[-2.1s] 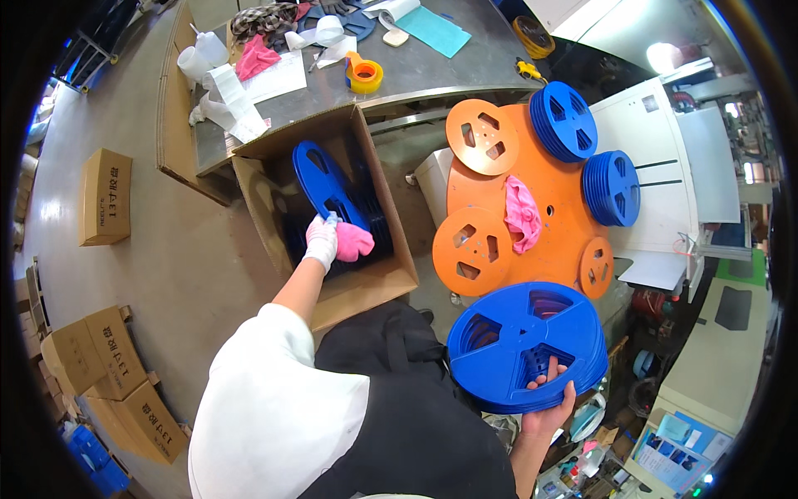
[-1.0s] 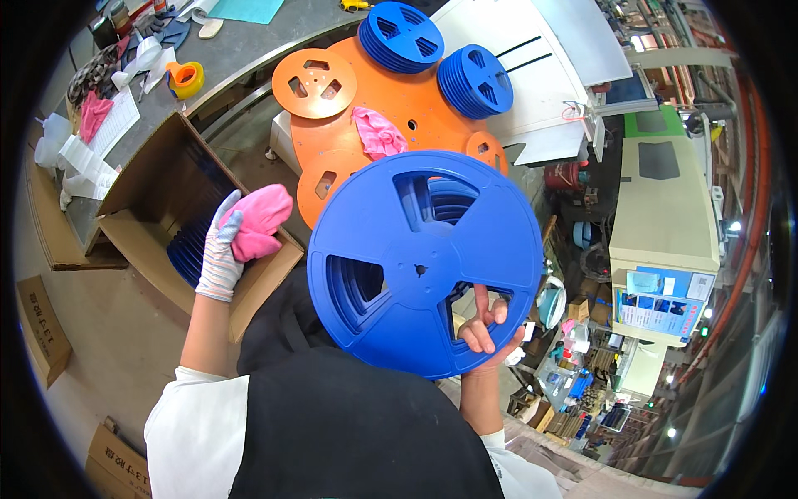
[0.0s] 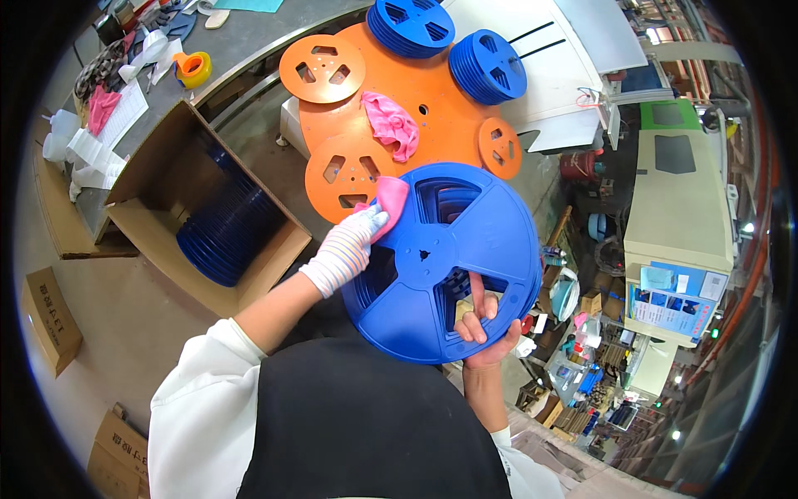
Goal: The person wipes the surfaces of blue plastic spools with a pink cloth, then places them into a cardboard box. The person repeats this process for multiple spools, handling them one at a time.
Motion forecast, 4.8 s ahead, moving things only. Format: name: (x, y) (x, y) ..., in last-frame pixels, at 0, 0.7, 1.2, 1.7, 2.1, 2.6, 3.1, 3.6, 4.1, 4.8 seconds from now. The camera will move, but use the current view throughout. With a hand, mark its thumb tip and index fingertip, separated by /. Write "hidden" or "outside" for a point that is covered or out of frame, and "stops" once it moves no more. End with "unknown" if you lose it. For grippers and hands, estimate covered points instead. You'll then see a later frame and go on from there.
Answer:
pink cloth: (389, 202) (324, 241) (296, 294) (275, 306) (264, 306) (224, 233) (252, 214) (254, 199) (312, 230) (297, 190)
stack of blue plastic spools: (439, 263) (434, 246) (447, 244) (438, 246) (426, 247) (430, 252) (442, 265) (447, 238) (433, 250) (468, 285)
blue plastic spool: (434, 259) (434, 238) (331, 176) (323, 191) (293, 196) (187, 195) (210, 182) hidden hidden hidden
blue plastic spool: hidden hidden (439, 240) (434, 244) (421, 243) (425, 245) (439, 259) (449, 237) (432, 245) (379, 165)
left hand: (389, 241)/(399, 222) (324, 287)/(356, 257) (270, 255)/(286, 247) (249, 266)/(269, 260) (233, 272)/(254, 261) (201, 222)/(203, 219) (234, 199)/(233, 198) (239, 198)/(254, 176) (318, 282)/(348, 251) (320, 215)/(332, 198)
right hand: (522, 322)/(492, 316) (534, 283)/(508, 276) (514, 259)/(489, 252) (512, 266)/(487, 265) (507, 263)/(483, 261) (511, 270)/(487, 265) (520, 290)/(497, 287) (548, 305)/(523, 308) (536, 295)/(508, 292) (527, 308)/(507, 305)

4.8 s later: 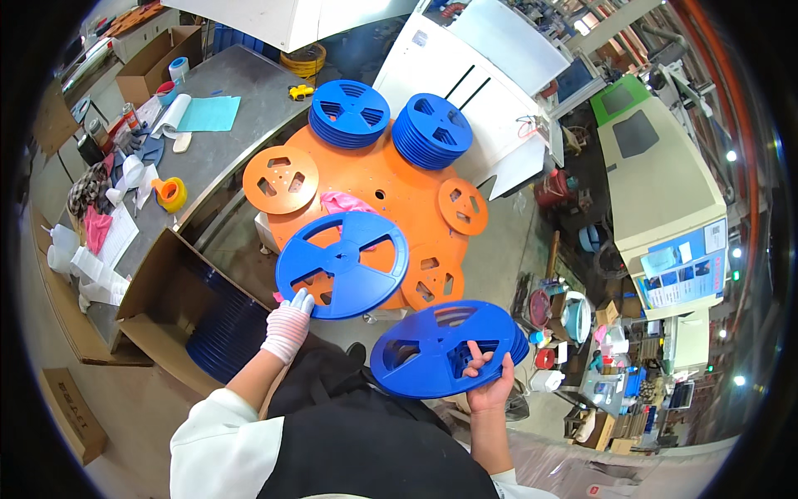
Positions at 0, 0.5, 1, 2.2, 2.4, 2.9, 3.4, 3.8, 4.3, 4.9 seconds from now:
pink cloth: (279, 298) (307, 335) (278, 300) (387, 312) (397, 349) (305, 317) (317, 337) (276, 386) (272, 396) (253, 403)
stack of blue plastic spools: (448, 349) (447, 320) (417, 316) (406, 341) (408, 342) (405, 331) (415, 328) (428, 325) (405, 322) (400, 316)
blue plastic spool: (443, 346) (447, 317) (418, 313) (406, 339) (408, 340) (399, 315) (382, 312) (299, 293) (293, 301) (257, 314)
blue plastic spool: hidden hidden hidden hidden hidden hidden (411, 332) (421, 324) (399, 321) (393, 313)
left hand: (303, 316)/(311, 299) (303, 326)/(294, 310) (269, 308)/(263, 284) (371, 359)/(402, 340) (377, 386)/(410, 375) (297, 349)/(308, 320) (310, 368)/(319, 351) (260, 364)/(271, 355) (255, 373)/(266, 364) (235, 381)/(244, 372)
right hand: (511, 354)/(488, 357) (536, 363)/(510, 374) (525, 354)/(496, 370) (496, 355)/(472, 375) (497, 358)/(473, 376) (504, 337)/(479, 356) (481, 292)/(445, 297) (462, 318)/(449, 321) (466, 312)/(443, 322) (456, 300)/(437, 306)

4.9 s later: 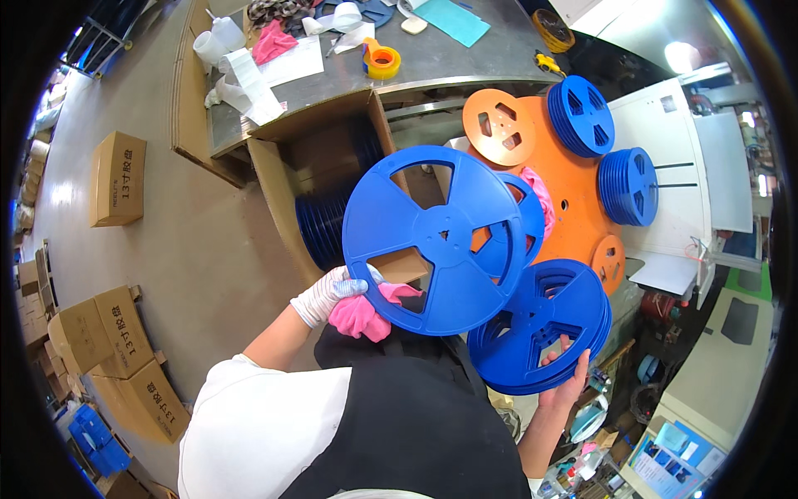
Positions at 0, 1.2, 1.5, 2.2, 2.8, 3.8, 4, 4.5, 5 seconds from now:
pink cloth: (364, 313) (379, 236) (411, 261) (521, 257) (524, 293) (452, 296) (450, 292) (424, 341) (406, 342)
stack of blue plastic spools: (540, 327) (550, 357) (552, 342) (537, 333) (528, 347) (529, 344) (536, 336) (578, 347) (555, 344)
blue plastic spool: (537, 321) (549, 351) (554, 341) (537, 331) (527, 344) (531, 338) (543, 332) (516, 268) (504, 273)
left hand: (365, 283)/(375, 278) (384, 227)/(365, 213) (401, 252)/(411, 240) (510, 291)/(526, 268) (510, 328)/(526, 327) (445, 306)/(477, 288) (442, 336)/(480, 312) (442, 306)/(451, 304) (414, 293)/(425, 295)
right hand: (590, 350)/(572, 342) (594, 398)/(581, 391) (596, 403)/(587, 396) (589, 400)/(571, 399) (583, 399)/(560, 402) (589, 390)/(571, 384) (600, 383)/(582, 373) (611, 376)/(596, 361) (598, 379)/(582, 368)

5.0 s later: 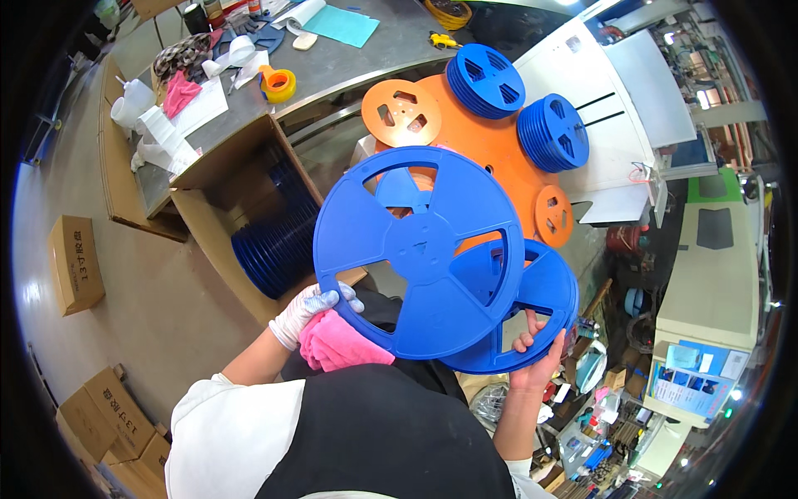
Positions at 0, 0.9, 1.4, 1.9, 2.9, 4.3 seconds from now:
pink cloth: (342, 343) (279, 297) (306, 252) (307, 242) (428, 226) (435, 258)
stack of blue plastic spools: (505, 307) (482, 301) (488, 310) (503, 287) (475, 300) (469, 315)
blue plastic spool: (419, 251) (258, 226) (269, 202) hidden hidden hidden
left hand: (334, 294)/(348, 293) (257, 262)/(260, 260) (283, 224)/(286, 227) (286, 218)/(299, 222) (437, 249)/(437, 238) (442, 267)/(435, 269)
right hand: (564, 329)/(542, 322) (552, 321)/(532, 316) (556, 335)/(535, 328) (573, 349)/(553, 342) (557, 352)/(526, 359) (545, 361)/(517, 371)

